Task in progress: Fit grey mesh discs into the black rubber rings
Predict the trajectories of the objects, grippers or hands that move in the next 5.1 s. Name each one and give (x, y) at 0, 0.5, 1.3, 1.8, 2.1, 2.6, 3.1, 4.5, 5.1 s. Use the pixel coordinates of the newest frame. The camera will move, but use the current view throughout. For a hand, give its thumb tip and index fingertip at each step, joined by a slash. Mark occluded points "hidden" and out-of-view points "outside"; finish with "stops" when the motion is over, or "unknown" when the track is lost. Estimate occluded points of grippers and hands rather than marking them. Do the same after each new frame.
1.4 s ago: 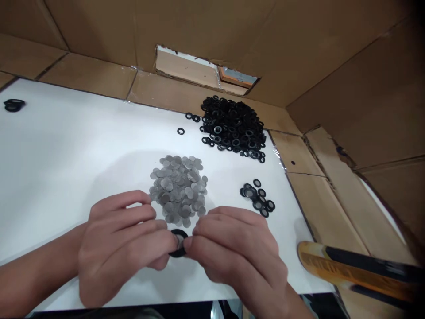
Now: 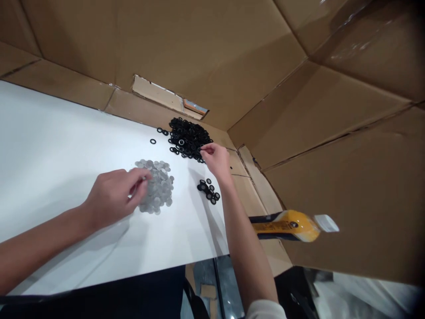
black rubber ring: (201, 151) (150, 169) (148, 176) (150, 175) (150, 175) (151, 177) (153, 178) stops
left hand: (145, 183)/(151, 180) (149, 167)/(146, 173) (143, 176)/(141, 179) (145, 177)/(143, 180) (145, 177)/(144, 179) (145, 178)/(144, 181) (147, 178)/(146, 182) (147, 179)/(145, 181) (154, 180)/(153, 184)
right hand: (194, 151)/(195, 149) (156, 172)/(158, 167) (162, 190)/(163, 190) (162, 182)/(168, 183) (161, 183)/(163, 180) (171, 181)/(165, 182) (170, 182)/(164, 186) (160, 187)/(160, 183) (153, 179)/(159, 177)

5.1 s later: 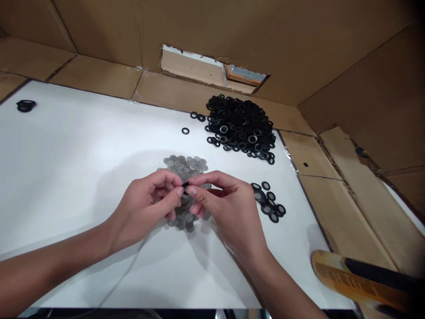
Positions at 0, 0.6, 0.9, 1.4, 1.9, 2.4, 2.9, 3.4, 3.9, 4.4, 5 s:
left hand: (183, 187)/(181, 192) (184, 181)/(184, 193) (189, 195)/(187, 195) (185, 186)/(184, 194) (183, 184)/(181, 192) (184, 184)/(183, 190) (187, 188)/(183, 196) (188, 187)/(186, 194) (184, 182)/(182, 187) (186, 190)/(183, 195) (183, 183)/(181, 190)
right hand: (180, 189)/(189, 185) (178, 193)/(187, 187) (180, 196)/(189, 186) (180, 191)/(186, 187) (186, 181)/(188, 192) (183, 184)/(188, 194) (182, 187)/(188, 198) (192, 184)/(190, 199) (185, 187)/(185, 191) (182, 188)/(187, 197) (185, 187)/(185, 196)

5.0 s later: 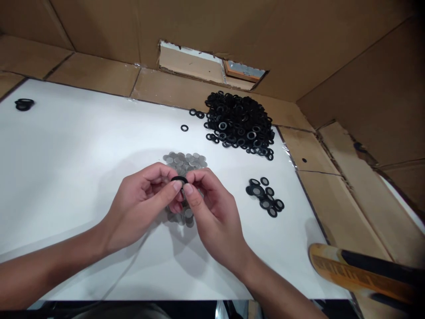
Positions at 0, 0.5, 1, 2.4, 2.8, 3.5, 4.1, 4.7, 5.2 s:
left hand: (183, 179)/(181, 186) (186, 184)/(185, 191) (186, 185)/(187, 193) (185, 183)/(185, 193) (186, 185)/(185, 193) (185, 183)/(186, 190) (185, 181)/(186, 194) (187, 184)/(185, 187) (185, 183)/(185, 194)

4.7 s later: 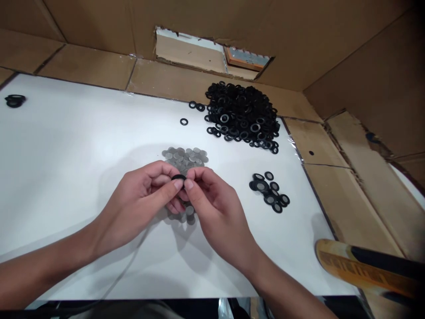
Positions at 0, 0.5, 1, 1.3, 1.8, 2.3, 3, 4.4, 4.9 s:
black rubber ring: (179, 181) (178, 184) (176, 179) (180, 182) (181, 178) (182, 182) (182, 180) (182, 187) (257, 180)
grey mesh disc: (180, 183) (178, 185) (176, 180) (180, 183) (181, 179) (183, 183) (183, 181) (182, 188) (257, 180)
left hand: (186, 181)/(184, 184) (184, 180)/(185, 191) (184, 176)/(180, 183) (186, 180)/(180, 181) (187, 179)/(183, 180) (186, 182)/(184, 188) (187, 182)/(183, 184) (182, 185)/(179, 190) (177, 171)/(177, 171)
right hand: (183, 176)/(186, 189) (183, 178)/(188, 195) (181, 175)/(184, 190) (183, 177)/(186, 192) (185, 180)/(186, 194) (187, 177)/(187, 188) (187, 178)/(188, 188) (186, 184)/(187, 192) (255, 176)/(253, 182)

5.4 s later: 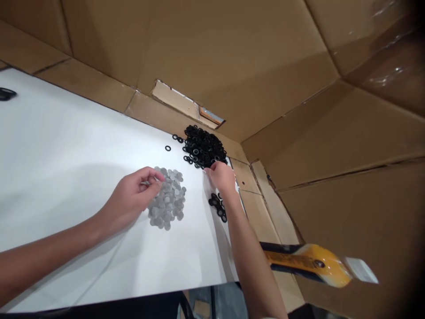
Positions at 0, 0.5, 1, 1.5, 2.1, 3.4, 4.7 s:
black rubber ring: hidden (211, 163) (163, 177) (165, 182) (170, 189) stops
left hand: (164, 182)/(164, 185) (165, 182)/(164, 187) (167, 178)/(161, 183) (167, 182)/(159, 188) (171, 190)/(167, 195) stops
right hand: (208, 168)/(212, 164) (207, 159)/(210, 159) (165, 194)/(166, 191) (171, 194)/(171, 194) (166, 189)/(171, 189) (171, 185)/(171, 191) (170, 186)/(170, 194)

